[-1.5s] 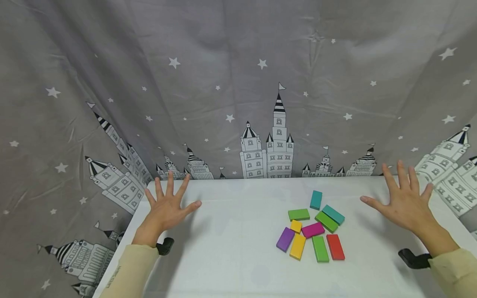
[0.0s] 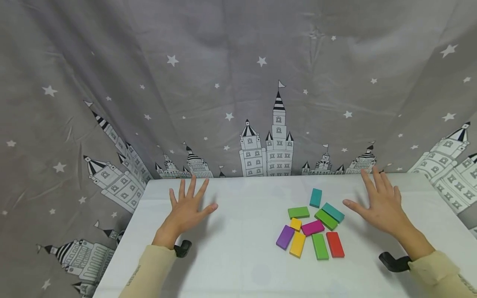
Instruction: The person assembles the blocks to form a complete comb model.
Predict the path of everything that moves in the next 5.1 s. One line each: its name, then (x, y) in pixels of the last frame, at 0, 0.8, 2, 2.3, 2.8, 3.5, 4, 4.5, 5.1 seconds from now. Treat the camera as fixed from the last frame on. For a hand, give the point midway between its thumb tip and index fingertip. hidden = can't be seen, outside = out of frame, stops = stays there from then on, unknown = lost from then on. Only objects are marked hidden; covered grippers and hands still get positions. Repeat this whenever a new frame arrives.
green rectangular block: (299, 213) (299, 213) (299, 212) (294, 211) (287, 212) (287, 212) (275, 207) (258, 198) (245, 197)
left hand: (204, 191) (251, 196) (284, 213) (281, 213) (277, 213) (280, 212) (269, 206) (252, 198) (239, 196)
right hand: (344, 184) (311, 189) (305, 198) stops

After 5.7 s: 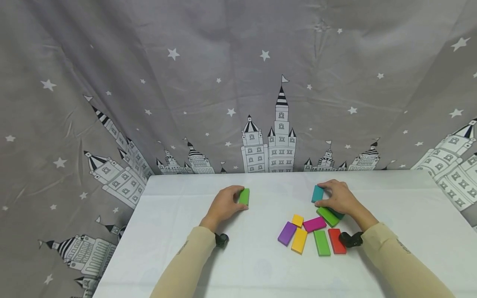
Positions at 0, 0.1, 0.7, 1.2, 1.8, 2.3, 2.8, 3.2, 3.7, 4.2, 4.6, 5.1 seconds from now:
teal rectangular block: (317, 194) (317, 194) (318, 193) (305, 187) (281, 181) (263, 178) (255, 178) (252, 177) (249, 179) stops
right hand: (307, 195) (307, 195) (307, 192) (295, 186) (271, 180) (254, 177) (246, 177) (243, 177) stops

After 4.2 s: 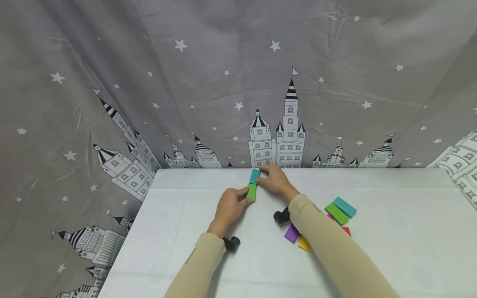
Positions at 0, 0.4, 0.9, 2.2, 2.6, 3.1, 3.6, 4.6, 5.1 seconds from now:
purple rectangular block: (293, 232) (293, 232) (293, 232) (293, 232) (293, 232) (293, 232) (294, 230) (286, 234) (276, 226)
left hand: (241, 192) (241, 193) (241, 193) (238, 179) (241, 178) (244, 181) stops
right hand: (248, 173) (247, 173) (246, 174) (271, 182) (283, 206) (287, 227) (285, 231) (276, 232) (267, 225)

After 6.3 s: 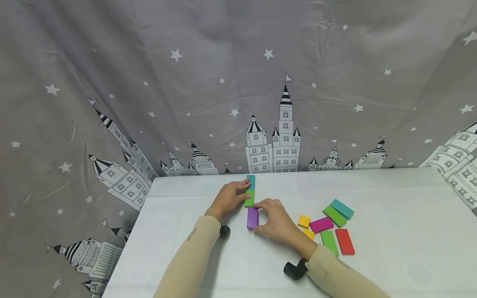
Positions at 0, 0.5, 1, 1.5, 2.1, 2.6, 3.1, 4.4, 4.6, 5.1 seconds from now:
right hand: (244, 217) (239, 217) (239, 216) (240, 215) (240, 215) (250, 207) (277, 206) (294, 219) (291, 218) (290, 216)

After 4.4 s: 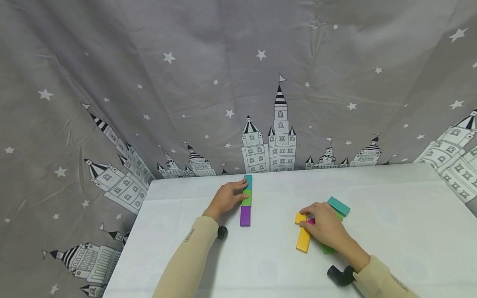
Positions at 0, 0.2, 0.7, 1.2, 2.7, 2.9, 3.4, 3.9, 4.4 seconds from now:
small yellow square block: (300, 219) (298, 217) (297, 217) (296, 216) (267, 223) (262, 225) (252, 231) (247, 232) (246, 233)
right hand: (291, 218) (288, 216) (287, 215) (285, 216) (257, 223) (252, 225) (242, 231) (237, 234) (238, 233)

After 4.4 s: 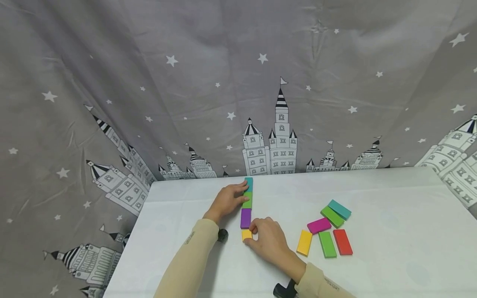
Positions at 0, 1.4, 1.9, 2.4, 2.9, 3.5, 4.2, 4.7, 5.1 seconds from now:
yellow rectangular block: (304, 243) (304, 243) (304, 243) (304, 243) (303, 243) (301, 242) (299, 241) (300, 241) (292, 240)
right hand: (238, 235) (239, 230) (271, 224) (291, 235) (293, 243) (286, 243) (287, 241) (287, 242) (280, 240)

